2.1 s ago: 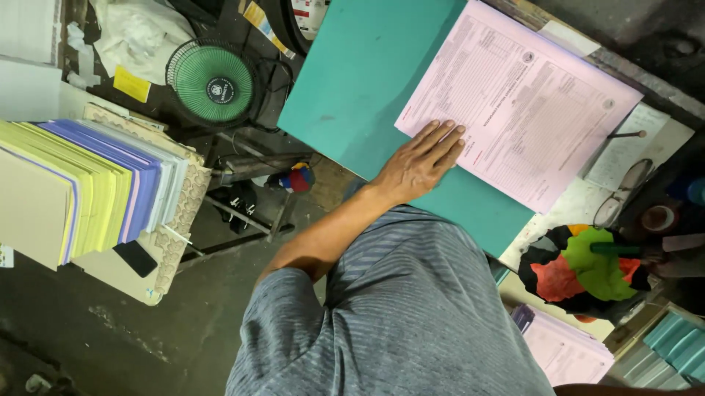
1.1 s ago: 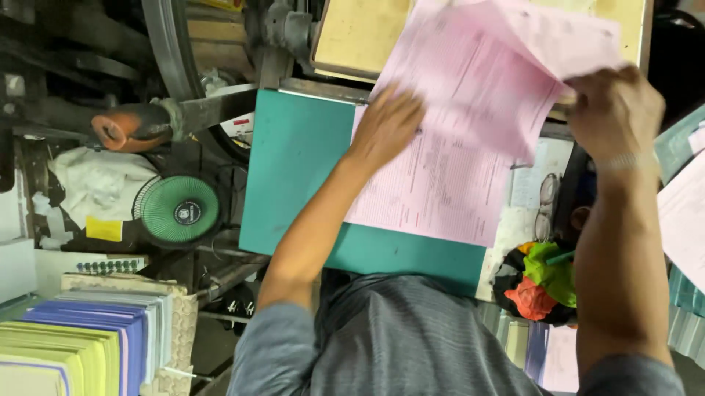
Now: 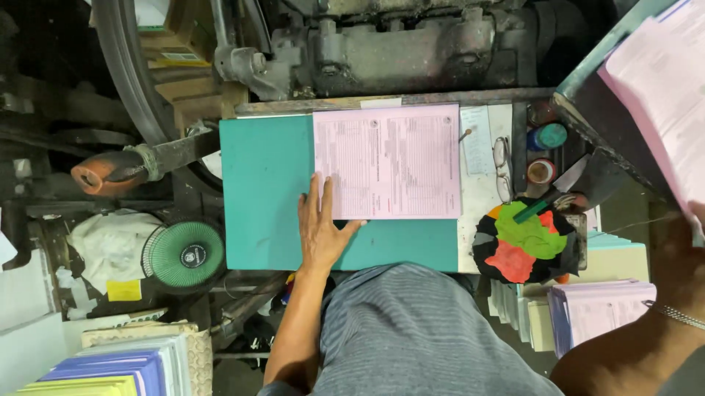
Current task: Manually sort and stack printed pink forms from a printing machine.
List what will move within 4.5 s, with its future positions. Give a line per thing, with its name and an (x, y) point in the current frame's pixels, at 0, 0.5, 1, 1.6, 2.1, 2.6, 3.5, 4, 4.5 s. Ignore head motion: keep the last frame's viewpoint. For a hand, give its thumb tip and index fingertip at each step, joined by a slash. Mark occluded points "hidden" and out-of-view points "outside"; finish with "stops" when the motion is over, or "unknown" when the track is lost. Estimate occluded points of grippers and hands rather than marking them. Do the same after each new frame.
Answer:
pink printed form: hidden (404, 6) (390, 120) (394, 162) (394, 162) (394, 162) hidden hidden hidden
pink printed form: (666, 99) (577, 91) outside hidden hidden outside (374, 175) (414, 160) (414, 160)
pink printed form: hidden hidden hidden (690, 63) (694, 102) (595, 85) outside hidden hidden
pink printed form: hidden hidden hidden hidden hidden hidden (650, 110) (670, 80) (636, 69)
left hand: (363, 222)/(327, 179) (407, 108)/(387, 64) (347, 167)/(351, 149) (367, 243)/(338, 189) (359, 213)/(329, 169) (404, 107)/(387, 64) (356, 228)/(338, 190) (368, 218)/(338, 174) (405, 180)/(385, 139)
right hand: (675, 220)/(681, 212) (626, 181)/(610, 170) (506, 19)/(494, 26) (598, 119)/(673, 73) (681, 193)/(681, 185) (646, 175)/(630, 163) (515, 74)/(525, 42) (651, 185)/(677, 184) (665, 174)/(654, 164)

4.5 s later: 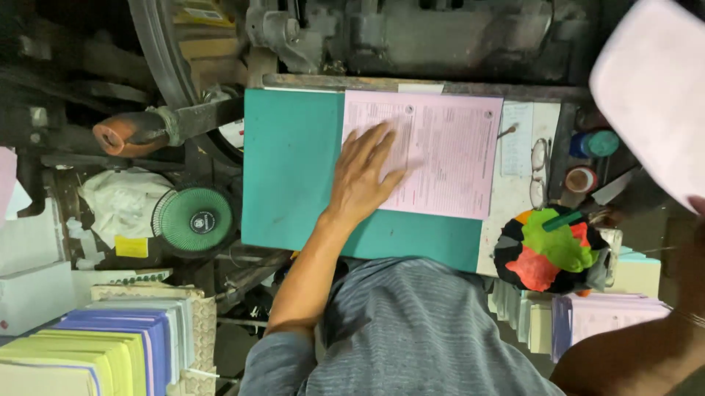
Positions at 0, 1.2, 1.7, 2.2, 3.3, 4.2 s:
pink printed form: hidden (366, 156) (403, 182) (403, 182) hidden hidden
pink printed form: (658, 93) hidden hidden (366, 164) stops
left hand: (406, 176)/(391, 132) (371, 213)/(347, 159) (377, 204)/(354, 149) (435, 114)/(428, 71) (193, 236)/(192, 221) (346, 191)/(331, 146)
right hand: (671, 206)/(661, 194) (645, 145)/(647, 136) unknown

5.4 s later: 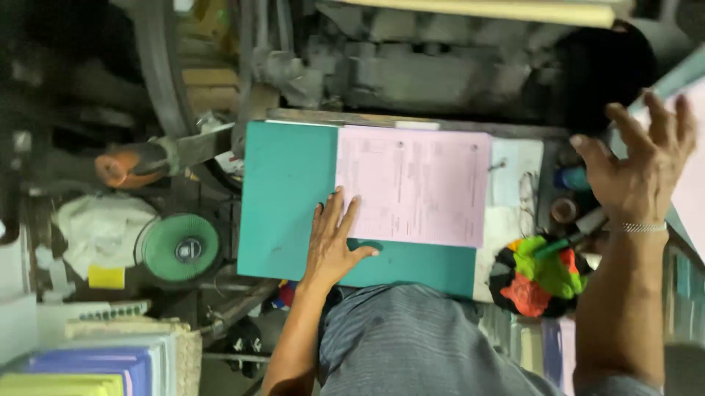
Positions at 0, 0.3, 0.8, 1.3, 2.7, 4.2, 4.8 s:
pink printed form: hidden hidden hidden (439, 90) (405, 161) hidden hidden
pink printed form: (685, 148) outside (632, 147) (503, 61) hidden (411, 176) (411, 176)
pink printed form: hidden hidden outside outside (687, 139) hidden hidden
pink printed form: hidden hidden hidden hidden hidden (682, 117) (680, 155)
left hand: (376, 256)/(356, 199) (376, 230)/(356, 174) (521, 171)/(534, 167) (400, 118)/(401, 90) (374, 225)/(343, 168) (367, 233)/(347, 190) (372, 212)/(350, 170)
right hand: (577, 140)/(610, 110) (646, 193)/(664, 177) (626, 228)/(611, 219) (574, 109)/(559, 114) (678, 251)/(674, 242) unknown

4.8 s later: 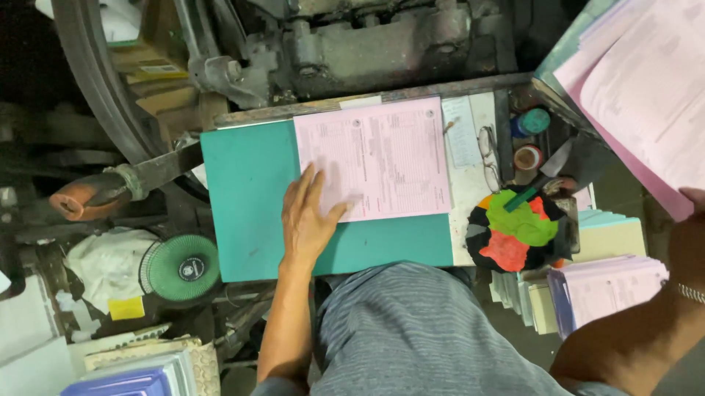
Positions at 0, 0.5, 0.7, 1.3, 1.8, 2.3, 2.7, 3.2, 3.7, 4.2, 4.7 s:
pink printed form: hidden (351, 28) (372, 89) (354, 176) (368, 168) (368, 168) (368, 168) hidden hidden hidden hidden
pink printed form: (655, 93) (465, 41) (429, 13) outside (371, 12) (362, 27) (356, 39) (346, 169) (368, 168) stops
pink printed form: hidden (619, 120) (619, 120) (619, 120) (654, 101) (622, 89) (451, 31) outside (367, 3) (360, 9) (352, 15)
pink printed form: hidden hidden hidden hidden hidden hidden (618, 133) (618, 133) (651, 97) (630, 99) (474, 40)
left hand: (351, 209)/(320, 172) (384, 90)/(364, 44) (349, 135)/(347, 114) (348, 240)/(312, 188) (342, 220)/(308, 180) (353, 169)/(336, 138) (373, 93)/(360, 59) (326, 222)/(323, 200) (345, 228)/(314, 181) (345, 226)/(308, 176) (389, 98)/(370, 47)
right hand: (662, 206)/(666, 201) (542, 95)/(517, 96) (509, 37)/(485, 46) (499, 107)/(503, 83) (666, 194)/(679, 190) (639, 180)/(636, 170) (531, 70)/(503, 76) (434, 16)/(416, 0) (651, 195)/(696, 176) (665, 219)/(655, 215) (550, 89)/(533, 102)

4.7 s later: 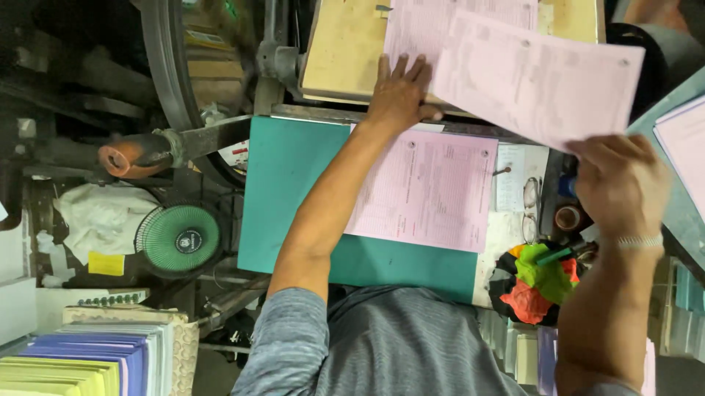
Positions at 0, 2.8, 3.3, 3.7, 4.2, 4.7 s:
pink printed form: (538, 82) (434, 162) stops
green-handled knife: (571, 247) (571, 247) (606, 195) (619, 188) (591, 227) (633, 202)
left hand: (434, 117)/(429, 66) (144, 193)/(129, 183) unknown
right hand: (596, 143)/(576, 151) (575, 238)/(587, 238) (567, 229)/(591, 228) (588, 226)/(600, 221) (599, 267)/(592, 278) (593, 254)/(604, 242)

